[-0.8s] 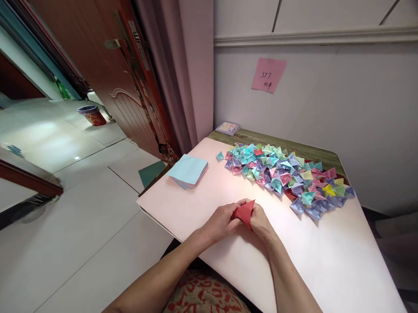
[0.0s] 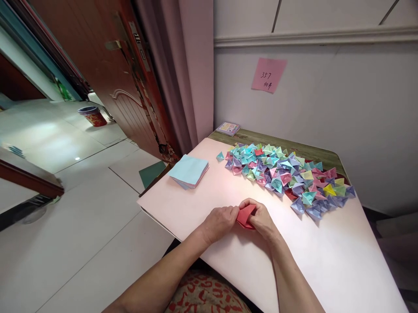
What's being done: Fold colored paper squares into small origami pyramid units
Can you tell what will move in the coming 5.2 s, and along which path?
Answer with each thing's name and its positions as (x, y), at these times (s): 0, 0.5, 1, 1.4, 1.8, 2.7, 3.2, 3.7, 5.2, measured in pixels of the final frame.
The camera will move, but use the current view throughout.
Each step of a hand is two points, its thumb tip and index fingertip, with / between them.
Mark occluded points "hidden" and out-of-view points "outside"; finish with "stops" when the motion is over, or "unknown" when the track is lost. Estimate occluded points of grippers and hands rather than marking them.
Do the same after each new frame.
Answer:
red origami paper: (246, 217) (237, 202) (237, 208) (234, 203) (235, 197) (233, 199) (233, 198) (243, 179) (243, 191)
left hand: (234, 216)/(238, 219) (244, 206)/(246, 221) (236, 203)/(233, 207) (229, 201)/(228, 204) (239, 204)/(236, 208) (231, 194)/(232, 200) (232, 196)/(232, 197) (243, 179)/(245, 180) (244, 180)/(242, 181)
right hand: (244, 217)/(240, 210) (246, 204)/(242, 199) (239, 207)/(242, 213) (239, 203)/(237, 207) (241, 199)/(240, 199) (242, 198)/(240, 209) (237, 197)/(236, 201) (249, 181)/(257, 169) (247, 186)/(244, 191)

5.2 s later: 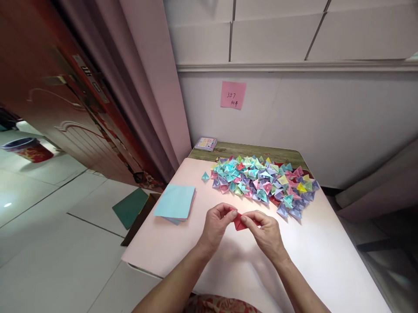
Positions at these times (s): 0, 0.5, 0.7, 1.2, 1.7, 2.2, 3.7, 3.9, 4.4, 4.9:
red origami paper: (240, 222) (238, 211) (239, 211) (239, 216) (242, 225) (244, 223) (242, 213) (237, 212) (235, 212) (240, 211)
left hand: (238, 212)/(236, 211) (237, 210)/(238, 210) (234, 208)/(237, 209) (234, 210)/(236, 212) (235, 223)/(246, 221) (238, 224)/(246, 217) (243, 217)/(241, 224) (234, 207)/(231, 216) (230, 206)/(225, 215) (246, 217)/(245, 217)
right hand: (242, 216)/(240, 220) (241, 211)/(239, 213) (244, 209)/(237, 215) (242, 213)/(236, 217) (244, 226)/(240, 223) (241, 221)/(239, 219) (245, 205)/(243, 209) (242, 209)/(242, 214) (241, 210)/(242, 220) (247, 207)/(246, 199)

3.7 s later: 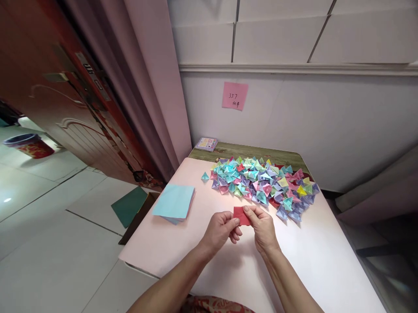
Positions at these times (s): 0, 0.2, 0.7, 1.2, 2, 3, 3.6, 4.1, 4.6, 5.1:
red origami paper: (242, 216) (236, 214) (234, 214) (240, 213) (243, 212) (241, 215) (238, 216) (237, 213) (236, 209) (232, 209)
left hand: (242, 219)/(240, 227) (233, 209)/(231, 218) (229, 207)/(224, 217) (246, 220)/(245, 219) (244, 212)/(250, 220) (245, 220)/(248, 219) (240, 216)/(241, 221) (238, 211)/(238, 218) (234, 209)/(236, 211) (232, 206)/(238, 205)
right hand: (245, 207)/(243, 211) (242, 211)/(241, 216) (240, 213)/(241, 222) (247, 210)/(245, 201) (248, 219)/(239, 214) (241, 220)/(239, 209) (240, 215)/(238, 217) (244, 211)/(242, 216) (242, 209)/(238, 213) (236, 214)/(235, 213)

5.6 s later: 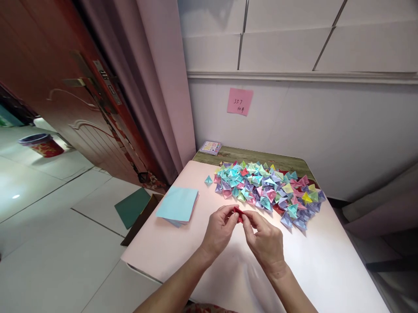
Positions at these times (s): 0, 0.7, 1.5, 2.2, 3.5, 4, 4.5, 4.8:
red origami paper: (239, 216) (241, 219) (240, 220) (240, 217) (244, 220) (242, 221) (237, 218) (234, 237)
left hand: (239, 214)/(243, 210) (239, 214)/(244, 213) (243, 218)/(240, 222) (246, 222)/(248, 226) (249, 226)/(251, 230) (241, 219)/(243, 221) (234, 214)/(232, 220) (222, 210)/(221, 216)
right hand: (245, 217)/(242, 213) (244, 216)/(242, 212) (242, 216)/(242, 223) (246, 219)/(245, 211) (246, 224)/(241, 214) (246, 220)/(242, 223) (240, 218)/(238, 209) (250, 216)/(250, 210)

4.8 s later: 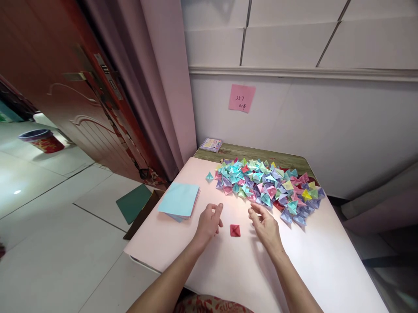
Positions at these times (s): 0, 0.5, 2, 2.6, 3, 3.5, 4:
left hand: (223, 204)/(222, 210) (231, 222)/(234, 222) (232, 227)/(241, 230) (239, 230)/(239, 231) (236, 228)/(240, 230) (234, 226)/(236, 228) (232, 226)/(235, 228)
right hand: (251, 210)/(250, 205) (242, 225)/(241, 227) (246, 233)/(245, 236) (246, 230)/(245, 230) (248, 229)/(245, 230) (243, 226)/(240, 228) (242, 227)/(237, 228)

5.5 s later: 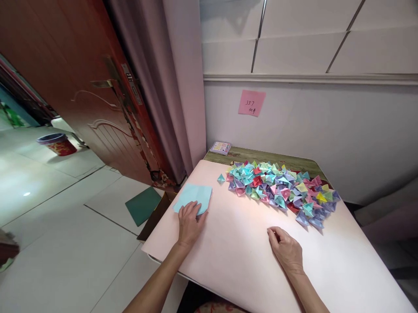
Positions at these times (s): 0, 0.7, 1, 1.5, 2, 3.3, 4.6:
light blue paper square: (193, 198) (194, 198) (191, 194) (252, 227) (250, 228) (261, 208) (251, 204)
left hand: (204, 212)/(203, 206) (198, 204)/(196, 205) (194, 203)/(195, 203) (245, 250)/(254, 253) (239, 247)/(245, 233) (246, 224)/(232, 208) (260, 213)/(260, 213)
right hand: (272, 231)/(270, 232) (271, 231)/(271, 232) (270, 230)/(271, 232) (277, 238)/(271, 218) (273, 243)/(265, 238) (267, 219)/(268, 218) (265, 214)/(267, 218)

